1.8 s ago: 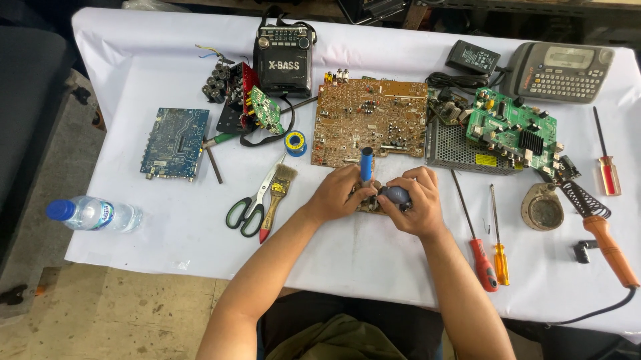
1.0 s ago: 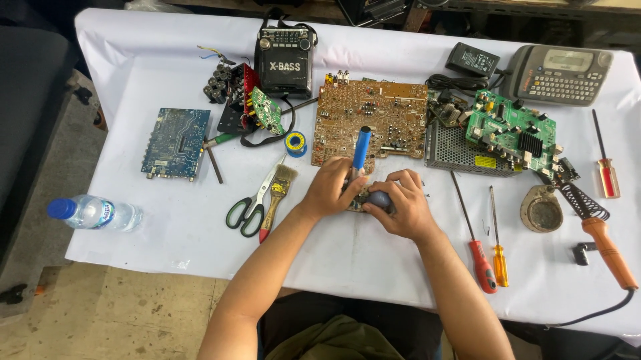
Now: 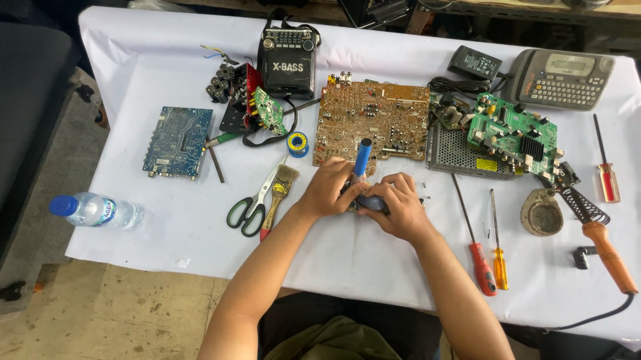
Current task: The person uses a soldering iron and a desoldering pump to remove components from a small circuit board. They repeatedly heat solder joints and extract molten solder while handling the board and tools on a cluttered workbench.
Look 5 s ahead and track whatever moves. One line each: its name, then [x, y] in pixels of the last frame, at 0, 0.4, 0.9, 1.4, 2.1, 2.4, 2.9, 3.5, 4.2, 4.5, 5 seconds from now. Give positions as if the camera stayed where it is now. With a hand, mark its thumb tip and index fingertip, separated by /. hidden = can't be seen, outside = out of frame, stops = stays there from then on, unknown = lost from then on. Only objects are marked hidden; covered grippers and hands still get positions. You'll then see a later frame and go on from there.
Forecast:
blue desoldering pump: [362, 161] [371, 174] [368, 171] [365, 170] [368, 176] [365, 175] [366, 172] [368, 177] [361, 174] stops
soldering tool with gray-blue handle: [372, 203] [391, 195] [379, 199] [416, 197] [397, 200] [397, 200] [398, 202] [398, 200] [410, 200] [407, 191] [396, 197]
small brown circuit board: [358, 205] [369, 205] [362, 205] [377, 203] [372, 204] [372, 203] [371, 204] [372, 206] [376, 204] [376, 203] [372, 206]
left hand: [370, 186]/[360, 181] [372, 194]/[366, 186] [373, 191]/[366, 186] [373, 190]/[369, 186] [378, 194]/[371, 190] [377, 193]/[370, 188] [374, 193]/[369, 188] [379, 196]/[371, 191] [372, 191]/[371, 184] stops
right hand: [359, 209]/[369, 193] [376, 199]/[386, 185] [363, 205]/[375, 189] [400, 194]/[409, 190] [381, 197]/[389, 194] [384, 197]/[391, 193] [383, 198]/[393, 196] [383, 195]/[392, 196] [392, 191]/[400, 194] [388, 182]/[401, 184] [371, 199]/[388, 193]

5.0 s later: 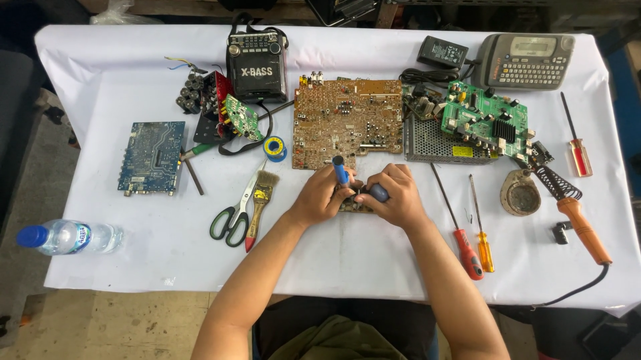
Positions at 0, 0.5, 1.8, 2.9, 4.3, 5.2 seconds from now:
soldering tool with gray-blue handle: [378, 192] [372, 197] [377, 200] [378, 204] [379, 200] [416, 185]
right hand: [353, 196]/[369, 188] [359, 197]/[356, 189] [360, 200]/[361, 196] [361, 212]/[358, 198] [361, 202]/[361, 194] [396, 170]/[405, 181]

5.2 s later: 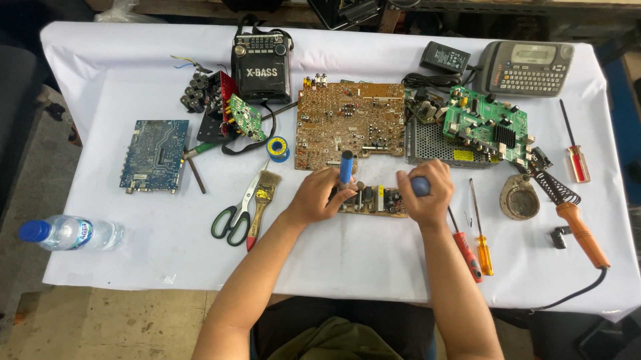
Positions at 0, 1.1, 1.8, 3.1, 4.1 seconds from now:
blue desoldering pump: [346, 170] [360, 196] [364, 201] stops
soldering tool with gray-blue handle: [420, 186] [402, 180] [407, 181] [387, 198] [390, 200]
small brown circuit board: [369, 200] [353, 202] stops
left hand: [357, 191]/[352, 182] [368, 208]/[366, 196] [373, 213]/[369, 198] [372, 216]/[367, 200] [374, 213]/[363, 204]
right hand: [400, 171]/[409, 182] [392, 163]/[394, 175] [390, 166]/[396, 180] [382, 205]/[373, 196] [389, 198]/[370, 195]

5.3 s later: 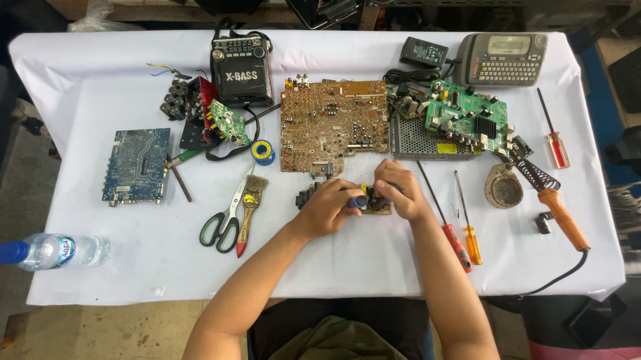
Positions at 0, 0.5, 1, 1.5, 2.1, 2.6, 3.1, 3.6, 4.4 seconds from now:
blue desoldering pump: [357, 202] [351, 189] [351, 192] [350, 194] [344, 196] [347, 189] [343, 184] [340, 178] [313, 167]
left hand: [363, 213]/[364, 194] [361, 207]/[355, 196] [362, 208]/[356, 194] [362, 209]/[354, 196] [360, 208]/[359, 196] [362, 210]/[358, 196] [358, 206]/[353, 195] [356, 201]/[352, 191] [333, 188]/[332, 180]
right hand: [377, 182]/[378, 199] [390, 182]/[384, 193] [369, 195]/[381, 189] [379, 183]/[378, 188] [379, 176]/[385, 194] [378, 177]/[384, 194] [398, 169]/[393, 184] [390, 155]/[386, 173] [392, 160]/[388, 175]

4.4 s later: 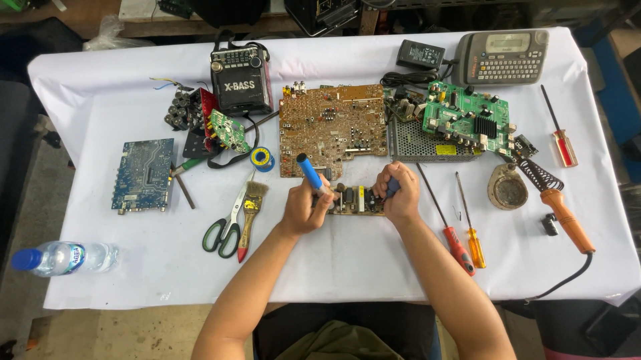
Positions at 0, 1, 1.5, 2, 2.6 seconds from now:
blue desoldering pump: [311, 174] [343, 204] stops
soldering tool with gray-blue handle: [393, 186] [391, 187] [392, 186] [377, 183] [369, 189]
left hand: [332, 194]/[331, 187] [359, 215]/[357, 200] stops
right hand: [392, 165]/[388, 180] [394, 166]/[389, 180] [396, 168]/[390, 178] [366, 176]/[364, 183] [374, 175]/[366, 182]

